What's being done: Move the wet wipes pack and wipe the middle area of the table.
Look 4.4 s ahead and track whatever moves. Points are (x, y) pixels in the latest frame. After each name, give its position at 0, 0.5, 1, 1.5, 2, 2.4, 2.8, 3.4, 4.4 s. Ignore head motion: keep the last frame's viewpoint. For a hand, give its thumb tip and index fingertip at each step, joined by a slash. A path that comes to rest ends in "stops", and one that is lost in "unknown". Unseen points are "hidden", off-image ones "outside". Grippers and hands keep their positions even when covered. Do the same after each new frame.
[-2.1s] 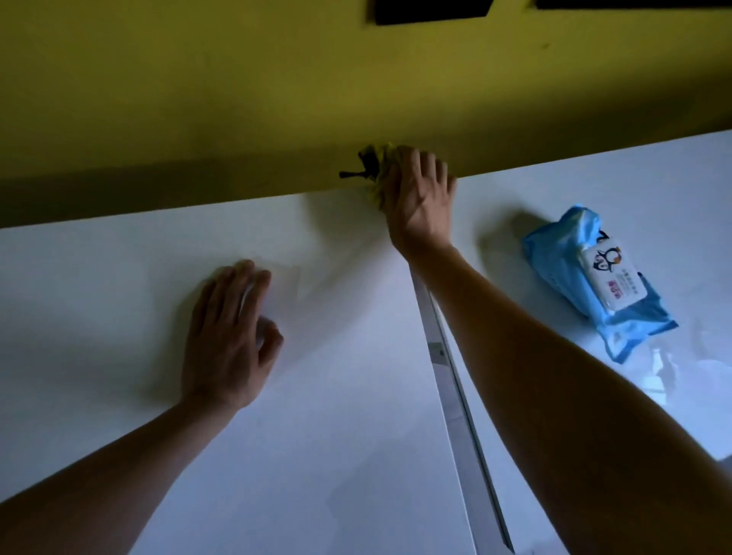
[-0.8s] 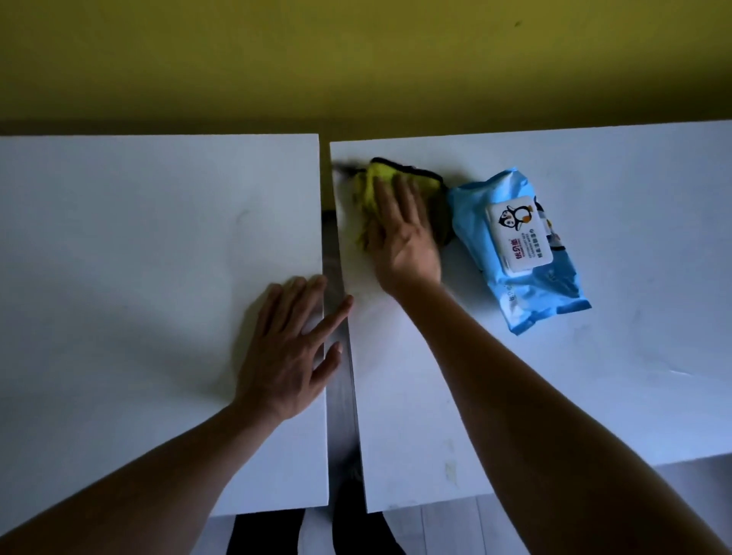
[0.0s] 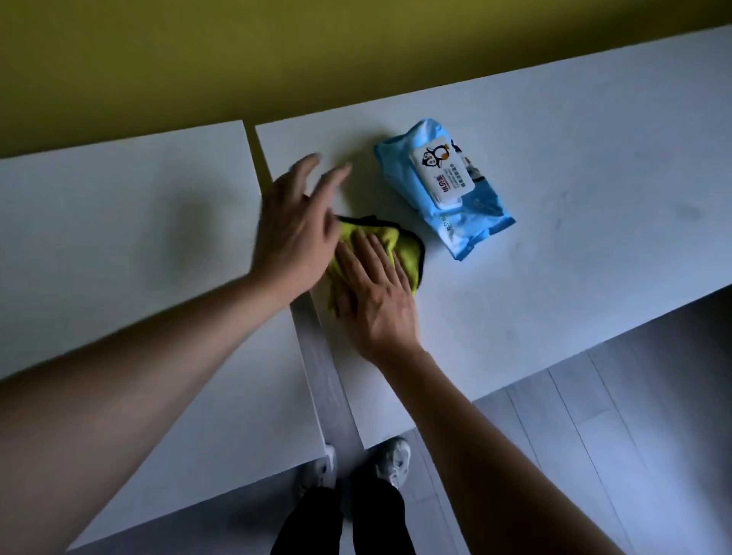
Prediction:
yellow cloth with black trim: (375, 261) (400, 303) (475, 249) (362, 298) (467, 302) (474, 325) (455, 343) (458, 336) (514, 266)
blue wet wipes pack: (443, 187) (439, 191) (241, 207) (119, 281) (136, 282) stops
left hand: (327, 211)/(340, 162) (383, 192)/(427, 166) (205, 245)/(211, 192) (149, 347)/(91, 293) (346, 362)/(341, 320) (331, 360)/(334, 324) (328, 368)/(333, 324) (367, 345)/(356, 312) (390, 255)/(375, 219)
right hand: (340, 286)/(346, 240) (368, 329)/(369, 281) (443, 263)/(453, 225) (332, 320)/(330, 275) (432, 323)/(447, 278) (443, 349)/(454, 304) (423, 369)/(435, 320) (429, 364)/(416, 321) (483, 288)/(486, 243)

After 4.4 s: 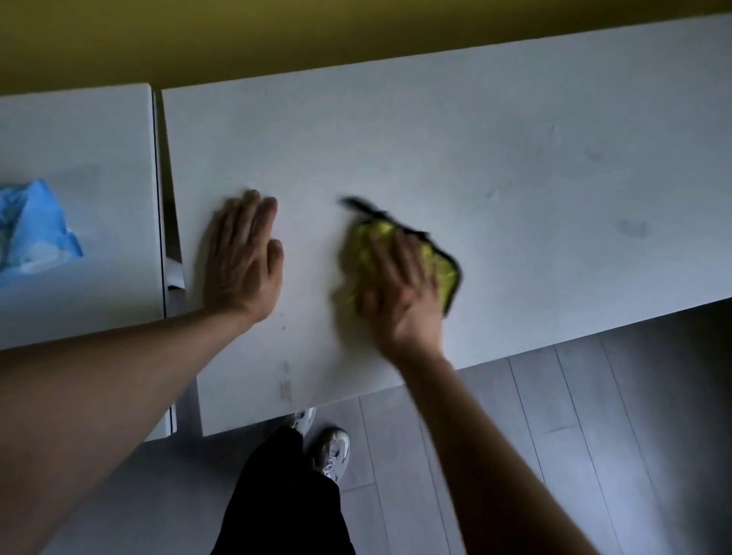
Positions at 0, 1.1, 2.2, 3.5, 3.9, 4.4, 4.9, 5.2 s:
yellow cloth with black trim: (404, 269) (443, 171) (271, 93) (459, 85) (394, 160) (476, 233) (601, 262) (638, 277)
left hand: (273, 242)/(265, 203) (264, 238)/(255, 196) (298, 202)/(281, 169) (296, 198)/(282, 161) (300, 200)/(287, 165) (301, 202)/(294, 168) (442, 254)/(443, 213) (449, 255)/(447, 215)
right hand: (367, 288)/(378, 240) (412, 169)/(434, 139) (243, 120)/(233, 83) (425, 86)/(438, 55) (361, 175)/(365, 137) (438, 249)/(449, 210) (570, 276)/(582, 238) (604, 277)/(626, 245)

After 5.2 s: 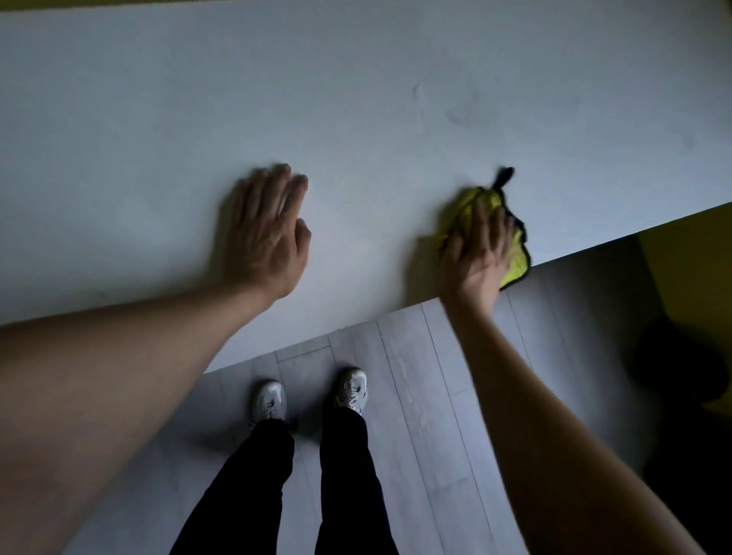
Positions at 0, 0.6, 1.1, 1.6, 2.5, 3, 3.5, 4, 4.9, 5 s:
yellow cloth with black trim: (486, 237) (508, 230) (352, 204) (471, 169) (405, 88) (443, 59) (279, 46) (362, 13) (344, 46) (328, 48)
left hand: (299, 220)/(298, 178) (290, 212)/(282, 176) (287, 208)/(277, 174) (266, 147)/(260, 107) (252, 118)/(237, 79) (247, 119)/(224, 79) stops
right hand: (456, 238)/(478, 206) (477, 233)/(496, 200) (313, 222)/(317, 179) (437, 170)/(459, 136) (365, 95)/(379, 54) (410, 52)/(423, 24) (247, 61)/(241, 25) (317, 18)/outside (311, 62)/(315, 22) (292, 64)/(294, 27)

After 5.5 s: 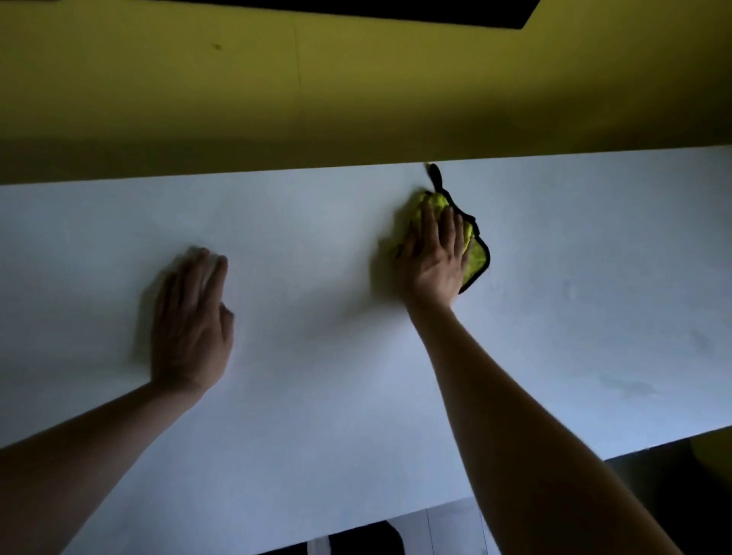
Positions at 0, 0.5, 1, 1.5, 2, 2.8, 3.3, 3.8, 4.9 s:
yellow cloth with black trim: (446, 240) (427, 199) (510, 188) (536, 203) (434, 260) (457, 319) (480, 371) (566, 378) (583, 418)
left hand: (220, 304)/(216, 259) (373, 291)/(356, 250) (373, 289)/(355, 247) (372, 289)/(356, 248) (372, 288)/(357, 250) (369, 288)/(358, 247) (369, 287)/(358, 245) (368, 287)/(359, 247) (520, 367)/(516, 327)
right hand: (414, 238)/(434, 209) (401, 211)/(401, 178) (479, 189)/(498, 158) (508, 205)/(519, 177) (402, 274)/(408, 237) (426, 331)/(438, 292) (442, 382)/(465, 338) (534, 381)/(553, 347) (550, 427)/(565, 384)

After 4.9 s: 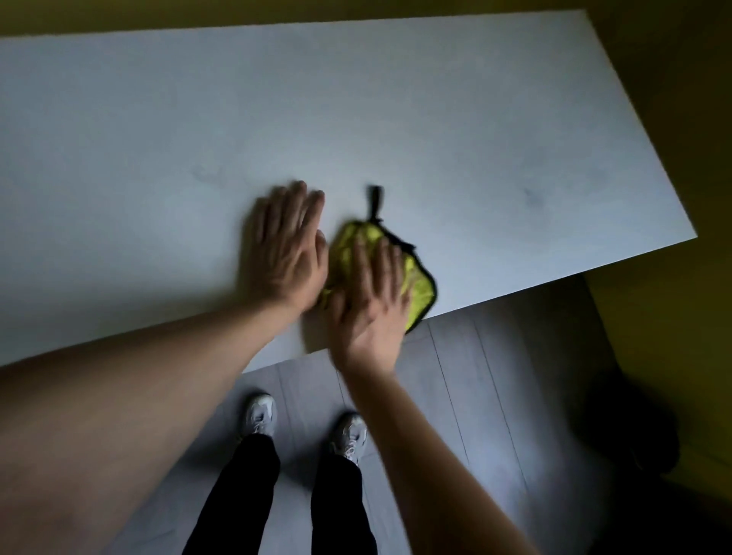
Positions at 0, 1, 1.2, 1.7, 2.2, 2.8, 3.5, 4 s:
yellow cloth with black trim: (382, 275) (398, 232) (497, 211) (394, 205) (430, 176) (444, 118) (433, 66) (406, 31)
left hand: (315, 232)/(314, 193) (314, 229)/(312, 189) (314, 228)/(311, 189) (310, 228)/(309, 187) (312, 230)/(309, 188) (306, 218)/(304, 186) (298, 128)/(282, 85) (297, 127)/(283, 84)
right hand: (344, 287)/(364, 244) (367, 248)/(372, 204) (466, 218)/(480, 184) (358, 221)/(364, 180) (396, 188)/(410, 152) (414, 118)/(429, 92) (401, 65)/(420, 37) (377, 38)/(389, 6)

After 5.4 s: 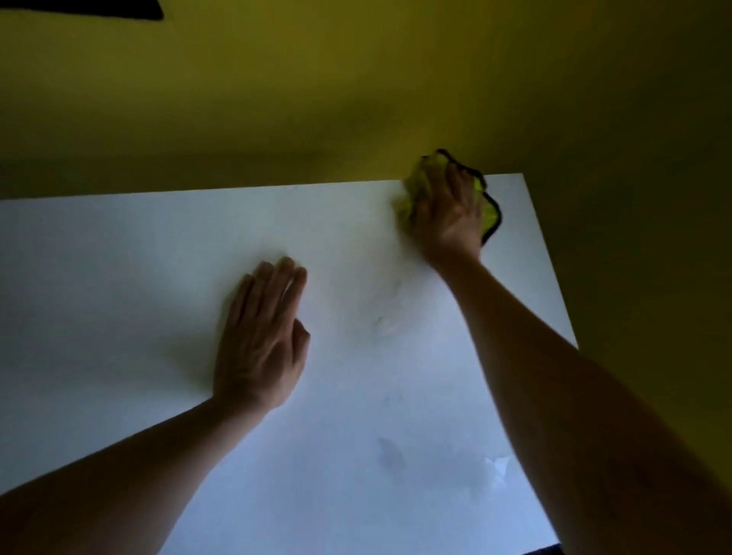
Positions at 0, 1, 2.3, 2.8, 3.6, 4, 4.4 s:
yellow cloth with black trim: (455, 197) (525, 218) (387, 287) (490, 294) (498, 348) (451, 401) (501, 420)
left hand: (293, 321)/(296, 271) (289, 316)/(292, 269) (284, 317)/(279, 265) stops
right hand: (424, 199)/(437, 165) (504, 211)/(523, 185) (351, 303)/(363, 259) (455, 291)/(476, 259) (467, 341)/(494, 309) (412, 408)/(430, 368) (464, 418)/(496, 382)

